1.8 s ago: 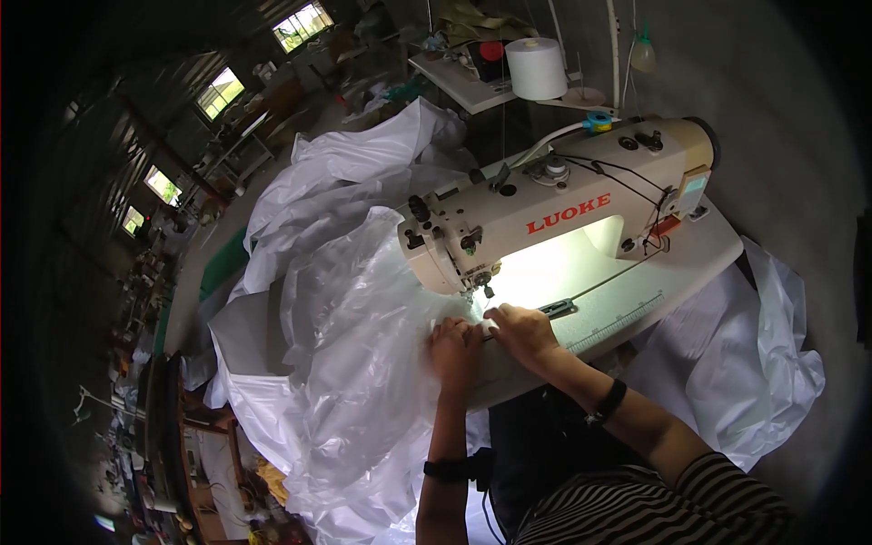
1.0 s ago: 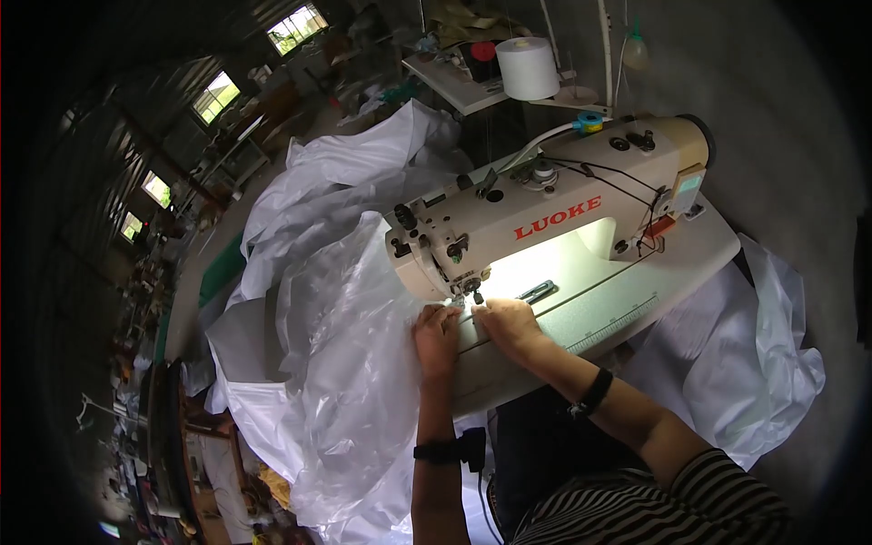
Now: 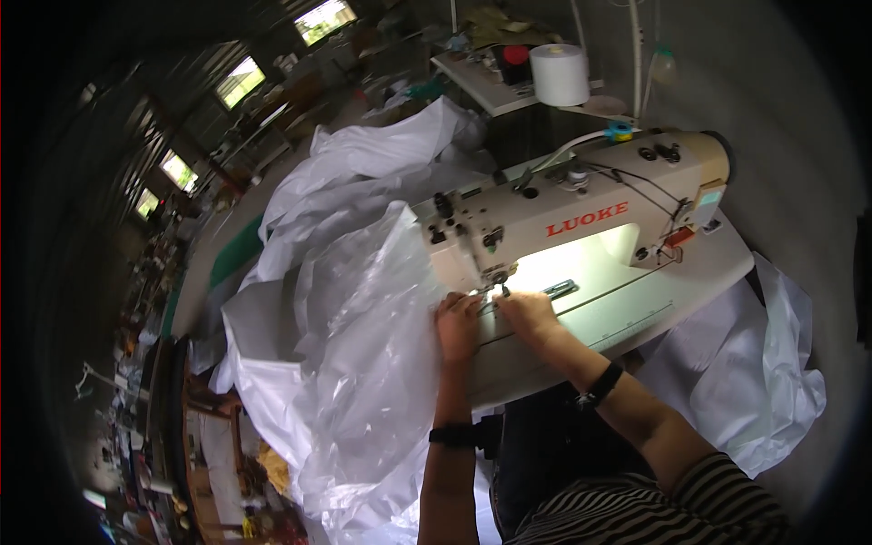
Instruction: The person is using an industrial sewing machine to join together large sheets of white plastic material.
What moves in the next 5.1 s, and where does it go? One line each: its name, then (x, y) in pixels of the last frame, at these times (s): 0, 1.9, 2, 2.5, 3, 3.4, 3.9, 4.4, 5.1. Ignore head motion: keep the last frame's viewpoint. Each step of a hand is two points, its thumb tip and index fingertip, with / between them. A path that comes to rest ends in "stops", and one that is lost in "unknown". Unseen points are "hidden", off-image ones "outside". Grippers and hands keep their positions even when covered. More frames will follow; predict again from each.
large translucent white plastic sheet: (371, 352) (415, 398) (411, 398) (403, 403) (403, 383) (398, 376) (401, 365) (415, 377) (418, 384)
left hand: (477, 303)/(479, 299) (531, 473)/(525, 448) (545, 475)/(544, 469) (513, 391)/(511, 368) (462, 390)/(450, 360) (429, 329)/(421, 303) (365, 387)/(348, 367) (373, 407)/(356, 380) (537, 455)/(538, 451)
right hand: (504, 305)/(504, 308) (557, 454)/(551, 445) (549, 451)/(548, 426) (555, 443)/(541, 414) (537, 439)/(526, 407) (521, 372)/(511, 344) (530, 427)/(524, 419) (572, 492)/(561, 481) (554, 434)/(552, 414)

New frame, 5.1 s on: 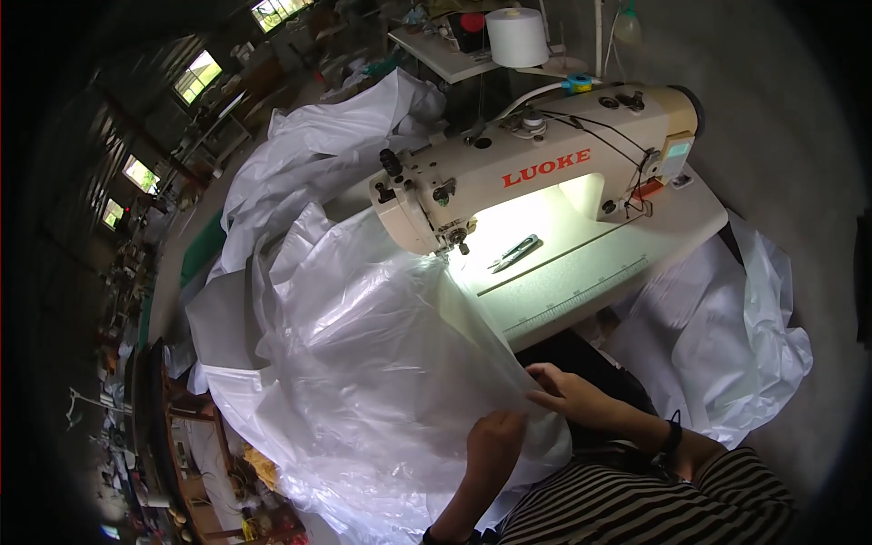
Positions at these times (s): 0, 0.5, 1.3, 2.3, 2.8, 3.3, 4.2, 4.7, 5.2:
large translucent white plastic sheet: (381, 357) (363, 355) (361, 350) (338, 326) (350, 356) (338, 360) (368, 370) (372, 362) (384, 368)
left hand: (517, 424)/(517, 420) (470, 320)/(466, 296) (479, 362)/(469, 336) (364, 351)/(347, 323) (530, 470)/(534, 446) (392, 463)/(364, 458) (538, 506)/(535, 502) (495, 441)/(484, 429) (534, 479)/(533, 477)
right hand: (531, 400)/(527, 379) (535, 384)/(520, 348) (512, 382)/(501, 352) (447, 459)/(434, 457) (538, 428)/(526, 425) (515, 423)/(501, 420) (495, 422)/(490, 418) (535, 429)/(530, 416) (532, 427)/(525, 408)

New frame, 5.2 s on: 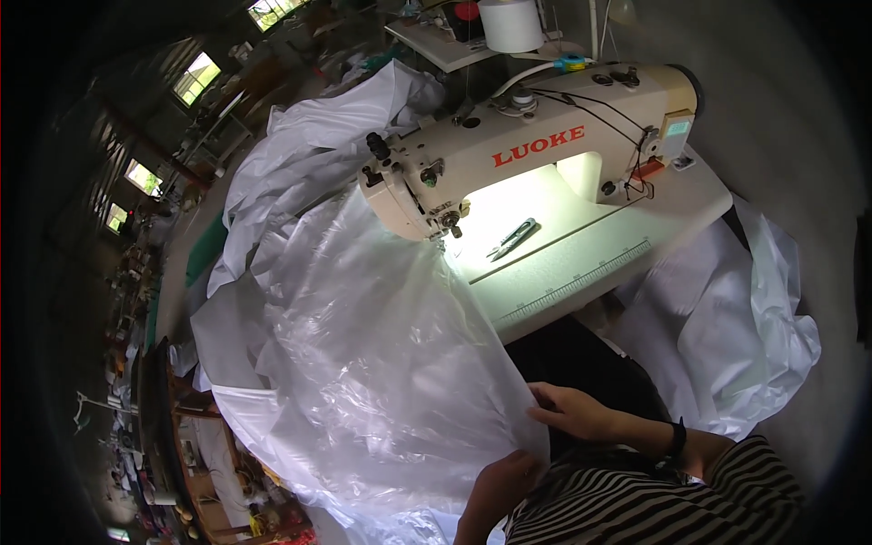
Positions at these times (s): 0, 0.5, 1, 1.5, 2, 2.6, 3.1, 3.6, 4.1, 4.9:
large translucent white plastic sheet: (379, 357) (370, 352) (362, 358) (354, 357) (371, 352) (357, 354) (340, 331) (320, 320) (337, 321) (335, 319)
left hand: (536, 472)/(535, 470) (541, 483)/(535, 483) (566, 482)/(565, 479) (569, 482)/(566, 481) (547, 489)/(551, 481) (533, 490)/(538, 479) (421, 326)/(402, 297) (396, 269)/(380, 249) (454, 342)/(458, 325) (449, 360)/(438, 344)
right hand: (533, 417)/(526, 398) (526, 405)/(521, 385) (520, 395)/(517, 357) (519, 400)/(517, 364) (518, 406)/(518, 375) (523, 427)/(513, 389) (501, 376)/(491, 339) (475, 313)/(469, 292) (486, 333)/(485, 307) (467, 401)/(471, 391)

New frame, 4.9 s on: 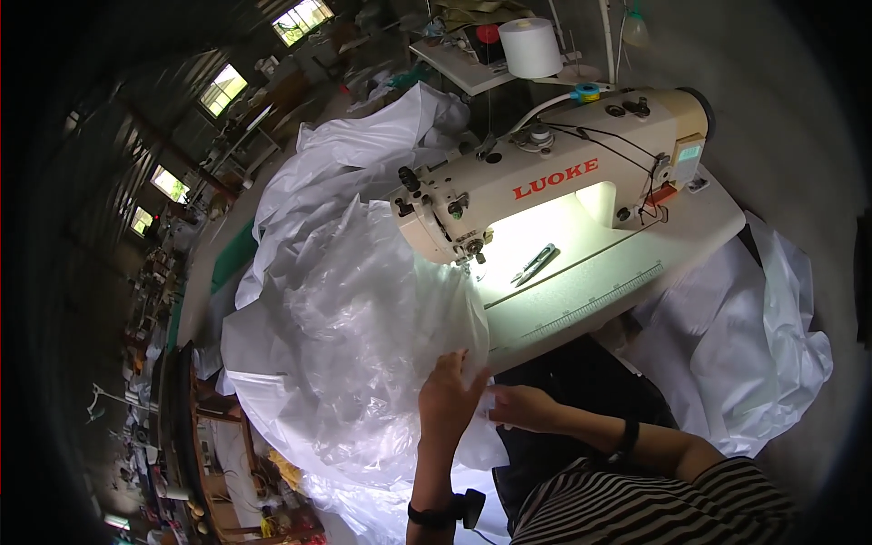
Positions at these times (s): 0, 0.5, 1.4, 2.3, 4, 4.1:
large translucent white plastic sheet: (365, 334) (361, 337) (364, 338) (362, 337) (342, 334) (341, 334)
left hand: (470, 375)/(460, 360) (432, 373)/(433, 375) (496, 375)/(494, 371) (492, 368)/(485, 360) (435, 320)/(426, 297) (432, 321)/(422, 298)
right hand: (485, 414)/(490, 406) (475, 371)/(472, 364) (520, 360)/(507, 348) (517, 376)/(503, 365) (529, 287)/(523, 277) (541, 278)/(537, 267)

